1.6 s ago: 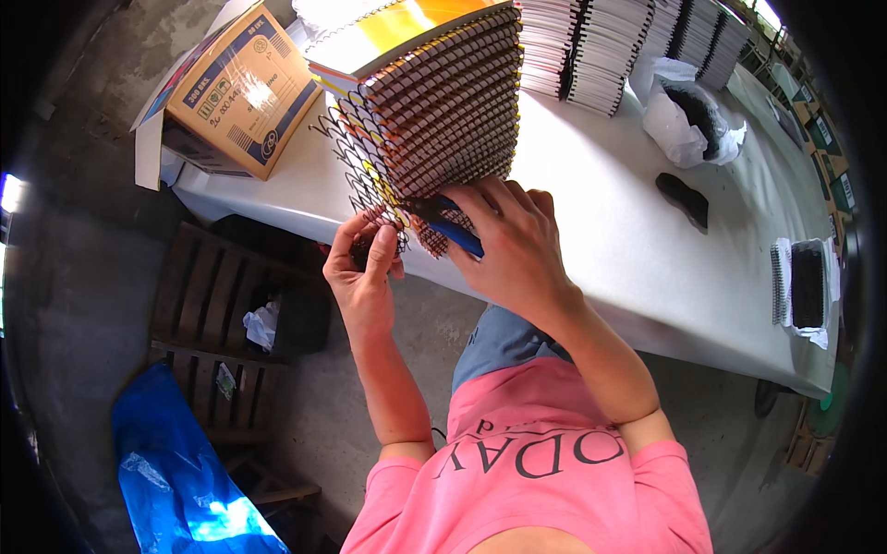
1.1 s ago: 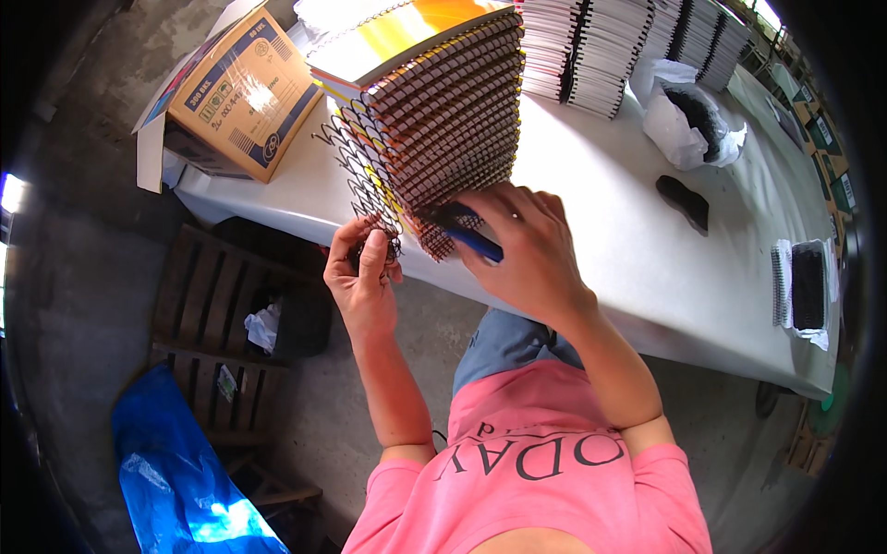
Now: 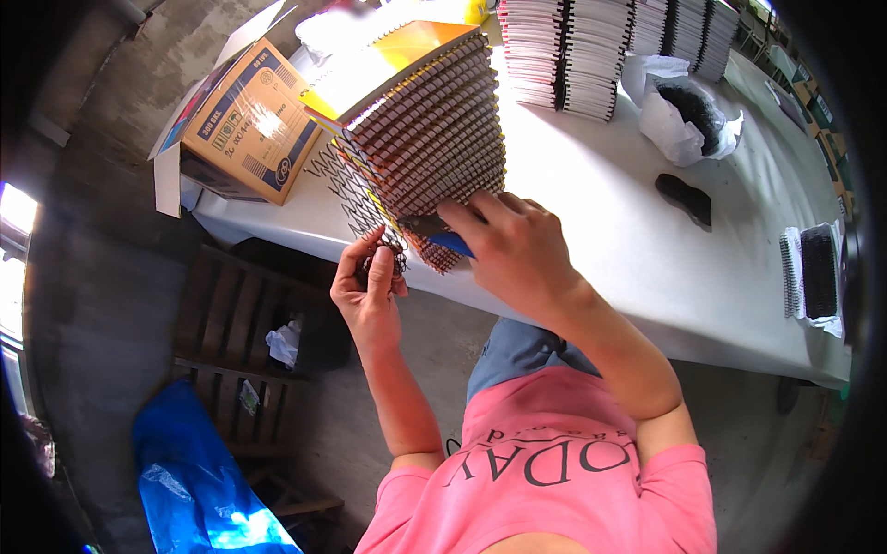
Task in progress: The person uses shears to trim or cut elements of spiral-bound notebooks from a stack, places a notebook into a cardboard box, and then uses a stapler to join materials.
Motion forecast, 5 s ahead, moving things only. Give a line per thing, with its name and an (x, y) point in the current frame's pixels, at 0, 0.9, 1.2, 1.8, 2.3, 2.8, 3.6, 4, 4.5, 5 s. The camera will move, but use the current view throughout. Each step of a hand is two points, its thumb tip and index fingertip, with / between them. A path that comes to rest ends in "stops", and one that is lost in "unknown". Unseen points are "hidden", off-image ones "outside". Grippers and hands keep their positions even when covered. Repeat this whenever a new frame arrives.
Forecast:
blue-handled wire cutters: (441, 235) (706, 287) (709, 288) (749, 304) (505, 250) (453, 226) (452, 220) (449, 218) (453, 213) (453, 212)
left hand: (379, 249)/(376, 231) (672, 73)/(661, 72) (669, 37)/(671, 58) (635, 429)/(674, 385) (391, 217)/(377, 200) (374, 214)/(370, 201) (371, 219)/(382, 211) (373, 218)/(384, 215) (377, 224)/(374, 200) (354, 232)/(372, 212)
right hand: (468, 245)/(448, 208) (700, 293)/(717, 274) (703, 296)/(720, 274) (731, 313)/(760, 284) (513, 268)/(490, 213) (470, 252)/(454, 198) (471, 241)/(457, 191) (460, 238)/(454, 199) (472, 235)/(459, 185) (471, 232)/(456, 190)

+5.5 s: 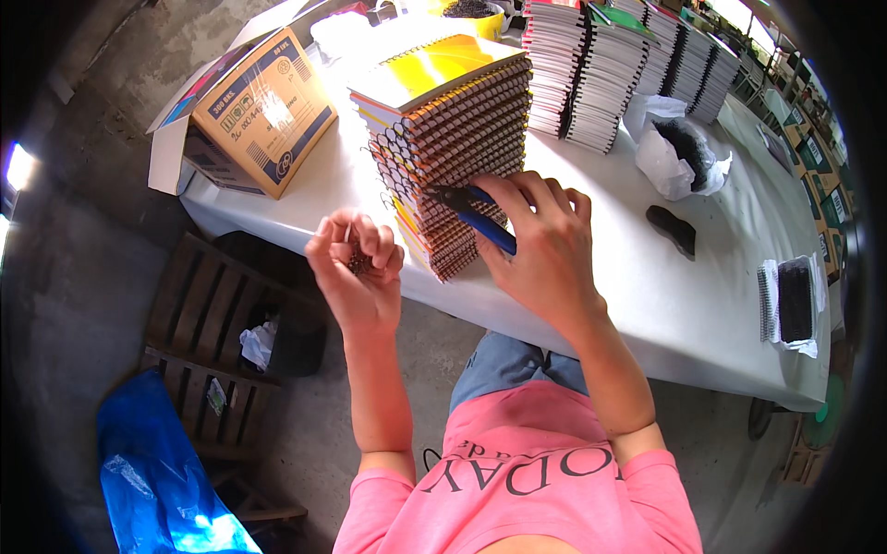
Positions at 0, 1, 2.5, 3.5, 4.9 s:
blue-handled wire cutters: (474, 212) (476, 202) (463, 192) (474, 180) (475, 168)
bunch of black spiral coil offcuts: (360, 259) (379, 227) (369, 216) (369, 215) (356, 219)
left hand: (328, 226)/(354, 225) (399, 196)/(391, 181) (397, 176)/(378, 154) (392, 180)/(387, 157) (354, 172)/(371, 145)
right hand: (484, 236)/(483, 183) (494, 227)/(487, 171) (481, 217)/(482, 161) (487, 204)/(491, 147) (482, 191)/(487, 130)

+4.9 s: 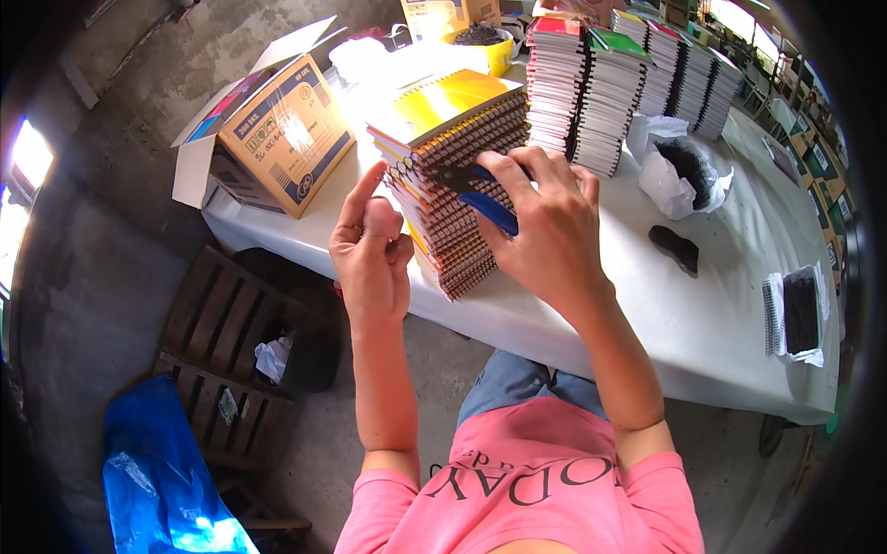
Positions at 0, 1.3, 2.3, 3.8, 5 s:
blue-handled wire cutters: (477, 194) (471, 192) (697, 323) (517, 196) (473, 209)
bunch of black spiral coil offcuts: (370, 238) (366, 225) (611, 233) hidden hidden
left hand: (369, 197)/(385, 173) (391, 187)/(393, 171) (607, 203)/(619, 212) (408, 147)/(421, 124) (404, 150)/(417, 127)
right hand: (484, 215)/(487, 159) (473, 213)/(480, 165) (690, 333)/(703, 314) (507, 225)/(495, 184) (470, 230)/(462, 181)

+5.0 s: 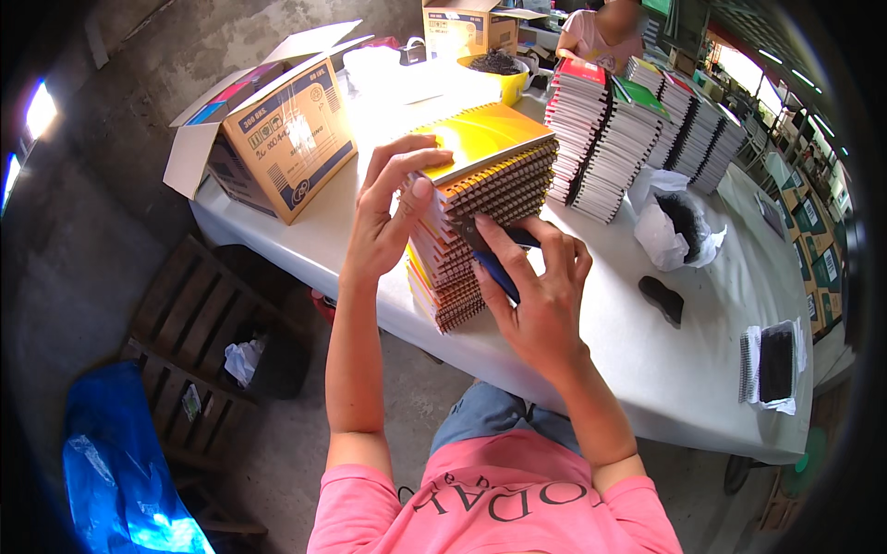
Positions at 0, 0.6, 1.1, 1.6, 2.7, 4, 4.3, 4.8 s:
blue-handled wire cutters: (489, 251) (482, 272) (492, 256) (498, 269) (492, 277) (482, 286) (476, 288) (470, 293)
left hand: (430, 180)/(445, 158) (431, 182)/(447, 158) (425, 177)/(442, 156) (420, 178)/(438, 156) (418, 178)/(436, 154) (410, 174)/(430, 151) stops
right hand: (483, 271)/(484, 221) (495, 265)/(474, 245) (481, 275)/(491, 227) (486, 285)/(500, 238) (482, 289)/(497, 248) (475, 300)/(489, 259) (467, 303)/(474, 278) (467, 307)/(482, 268)

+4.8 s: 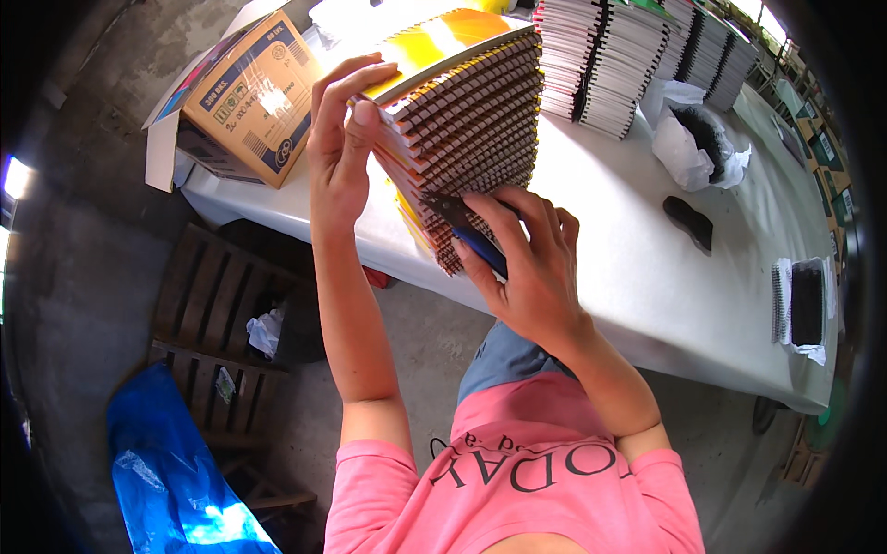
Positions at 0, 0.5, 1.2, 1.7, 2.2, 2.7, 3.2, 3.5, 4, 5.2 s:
blue-handled wire cutters: (467, 230) (465, 251) (464, 232) (466, 243) (476, 252) (468, 252) (481, 241) (469, 246) (481, 258) (477, 265)
right hand: (467, 247)/(476, 199) (457, 263)/(455, 236) (462, 250)/(465, 218) (463, 258)/(475, 218) (468, 267)/(480, 226) (468, 264)/(468, 244) (474, 257)/(466, 223) (472, 260)/(465, 227) (473, 269)/(475, 230) (466, 271)/(469, 241)

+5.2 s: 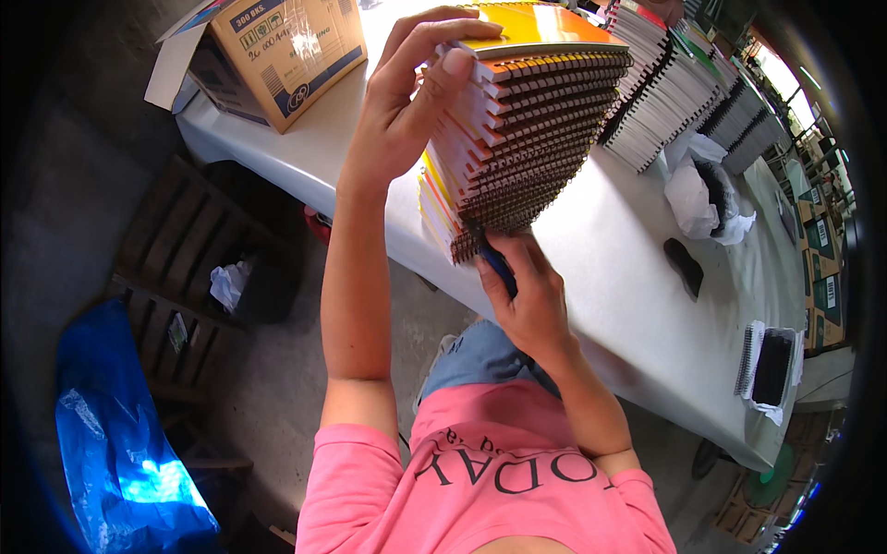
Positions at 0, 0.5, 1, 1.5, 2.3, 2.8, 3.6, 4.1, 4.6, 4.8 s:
blue-handled wire cutters: (493, 259) (496, 262) (493, 266) (495, 267) (486, 271) (492, 280) (494, 284) (487, 279) (482, 278) (479, 278)
left hand: (455, 55)/(486, 35) (452, 56)/(483, 36) (454, 57)/(483, 35) (459, 57)/(487, 36) (442, 53)/(474, 34) (436, 51)/(472, 30) (456, 53)/(479, 34) (459, 51)/(481, 28) (446, 46)/(473, 28) (433, 49)/(459, 36)
right hand: (480, 263)/(490, 233) (487, 270)/(499, 232) (483, 275)/(490, 251) (484, 273)/(495, 237) (478, 279)/(487, 244) (477, 286)/(492, 253) (479, 288)/(495, 253) (476, 283)/(486, 247) (473, 284)/(481, 251) (463, 291)/(468, 270)

